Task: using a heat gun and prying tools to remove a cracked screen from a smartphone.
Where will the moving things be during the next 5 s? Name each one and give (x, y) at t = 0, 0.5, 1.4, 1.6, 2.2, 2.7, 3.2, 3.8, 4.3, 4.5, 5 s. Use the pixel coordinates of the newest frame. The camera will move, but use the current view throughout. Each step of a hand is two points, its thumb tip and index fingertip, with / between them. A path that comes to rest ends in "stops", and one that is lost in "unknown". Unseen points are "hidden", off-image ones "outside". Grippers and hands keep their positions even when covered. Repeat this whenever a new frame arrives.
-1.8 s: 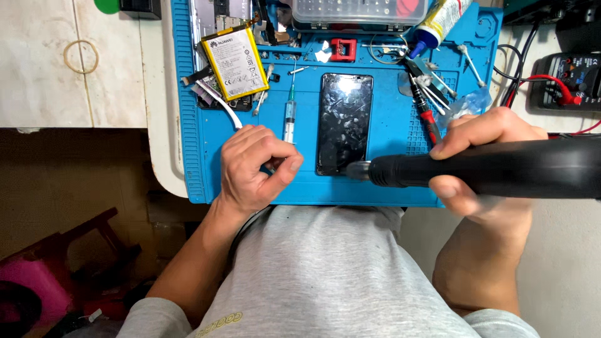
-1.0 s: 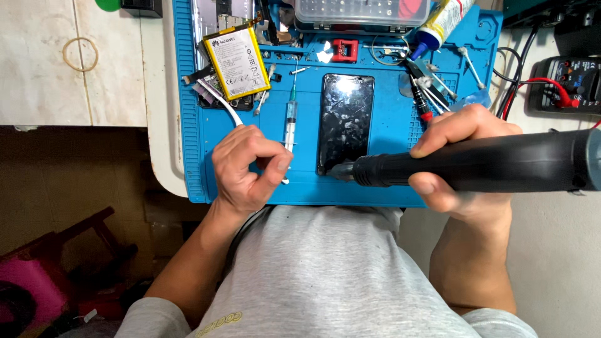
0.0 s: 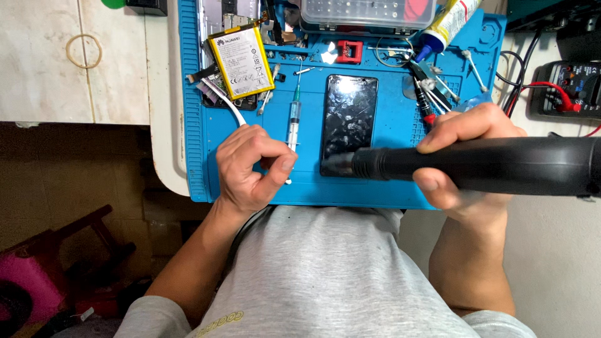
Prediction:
black hot air gun: (465, 164) (469, 156) (470, 147) (471, 145) (473, 131) (474, 118) (477, 86) (485, 81) (495, 82) (499, 85) (518, 88)
right hand: (423, 177)/(431, 147) (429, 164)/(441, 132) (435, 148)/(448, 123) (437, 144)/(449, 124) (444, 126)/(460, 110) (447, 112)/(461, 94) (455, 77)/(466, 66) (463, 69)/(474, 60) (479, 69)/(490, 61) (483, 68)/(495, 62) (504, 72)/(518, 64)

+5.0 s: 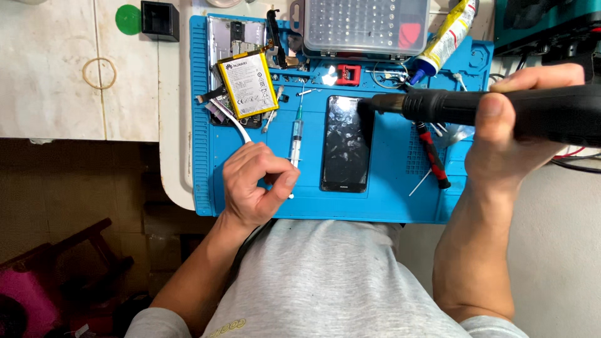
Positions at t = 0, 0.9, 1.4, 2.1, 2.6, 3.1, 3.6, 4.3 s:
black hot air gun: (505, 110) (518, 120) (516, 132) (507, 164) (502, 188) (482, 190) (454, 175) (459, 132)
right hand: (491, 96)/(504, 88) (513, 106)/(524, 98) (507, 119)/(517, 110) (487, 158)/(504, 140) (475, 188)/(485, 167) (443, 195)/(453, 173) (413, 182)/(421, 160) (434, 129)/(450, 114)

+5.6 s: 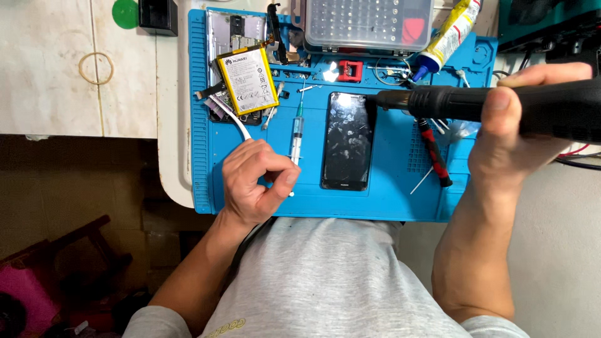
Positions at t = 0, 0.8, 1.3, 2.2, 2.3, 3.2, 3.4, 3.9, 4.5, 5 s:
black hot air gun: (512, 107) (522, 152) (521, 184) (464, 185) (458, 184) (462, 153) (464, 148) (465, 130) (468, 109) (466, 101)
right hand: (500, 89)/(510, 87) (513, 143)/(526, 130) (500, 179)/(514, 160) (428, 192)/(436, 166) (423, 191)/(431, 166) (433, 149)/(450, 131) (436, 145)/(454, 127) (442, 125)/(458, 110) (447, 99)/(462, 91) (447, 87)/(459, 82)

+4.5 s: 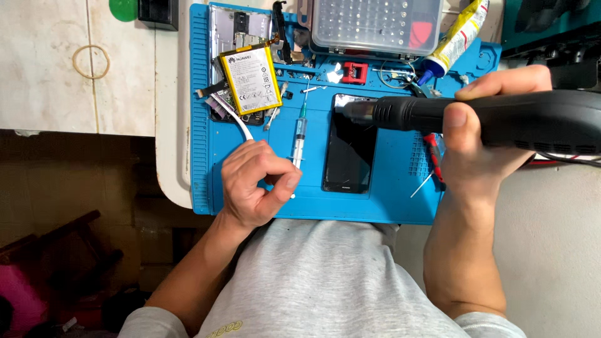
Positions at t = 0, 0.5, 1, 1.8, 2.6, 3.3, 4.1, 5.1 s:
black hot air gun: (479, 117) (477, 110) (481, 104) (491, 105) (517, 110) (529, 123) (508, 182) (505, 183)
left hand: (293, 170)/(293, 178) (292, 171)/(292, 179) (292, 171)/(292, 179) (294, 172)/(293, 179) (294, 173)/(295, 178) (296, 172)/(295, 177) (297, 173)/(296, 178) (324, 246)/(323, 247)
right hand: (460, 107)/(473, 99) (459, 95)/(470, 89) (459, 91)/(472, 85) (472, 86)/(482, 84) (504, 90)/(517, 90) (523, 103)/(536, 101) (486, 175)/(497, 160) (507, 192)/(504, 159)

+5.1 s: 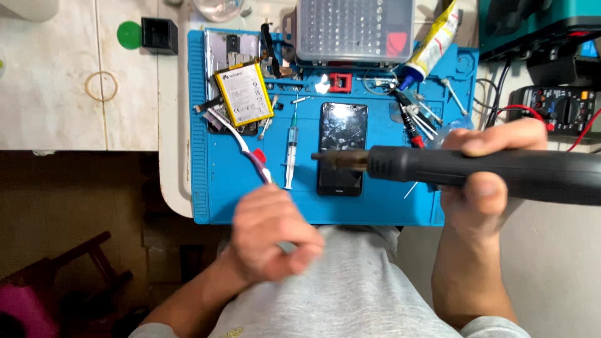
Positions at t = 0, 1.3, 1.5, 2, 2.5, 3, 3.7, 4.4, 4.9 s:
black hot air gun: (474, 171) (565, 118) (593, 112) (557, 89) (588, 46) outside outside outside (544, 23)
left hand: (309, 238)/(311, 242) (491, 157)/(504, 142) (504, 152)/(521, 143) (530, 131)/(544, 130) (493, 167)/(497, 155) (434, 159)/(434, 156) (423, 158)/(427, 154) (415, 162)/(418, 159) (390, 154)/(392, 152)
right hand: (473, 177)/(475, 149) (450, 240)/(422, 229) (574, 294)/(520, 268) (485, 173)/(469, 140) (562, 123)/(502, 115) (552, 59)/(521, 69) (482, 81)/(550, 49) (476, 88)/(534, 67) (483, 96)/(545, 75)

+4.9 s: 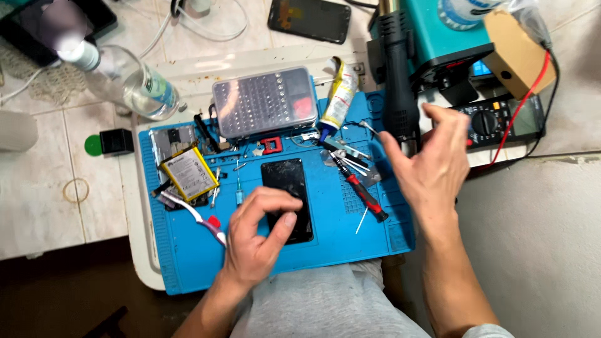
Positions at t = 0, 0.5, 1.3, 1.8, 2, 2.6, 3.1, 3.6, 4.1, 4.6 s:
black smartphone with cracked screen: (286, 199) (286, 199) (288, 207) (282, 218) (277, 222) (275, 223) (258, 228) (254, 223) (272, 219) (265, 225)
left hand: (289, 213)/(295, 209) (295, 256)/(298, 172) (293, 256)/(302, 180) (304, 284)/(264, 190) (296, 293)/(259, 197) (295, 301)/(259, 200) (216, 226)/(249, 171) (191, 213)/(264, 175) (216, 202)/(288, 177) (210, 205)/(276, 180)
right hand: (382, 137)/(424, 111) (323, 191)/(337, 165) (303, 213)/(310, 180) (305, 220)/(288, 197) (298, 234)/(279, 205) (294, 237)/(279, 200) (289, 218)/(261, 194) (292, 234)/(283, 225) (359, 181)/(363, 166) (330, 173)/(326, 160)

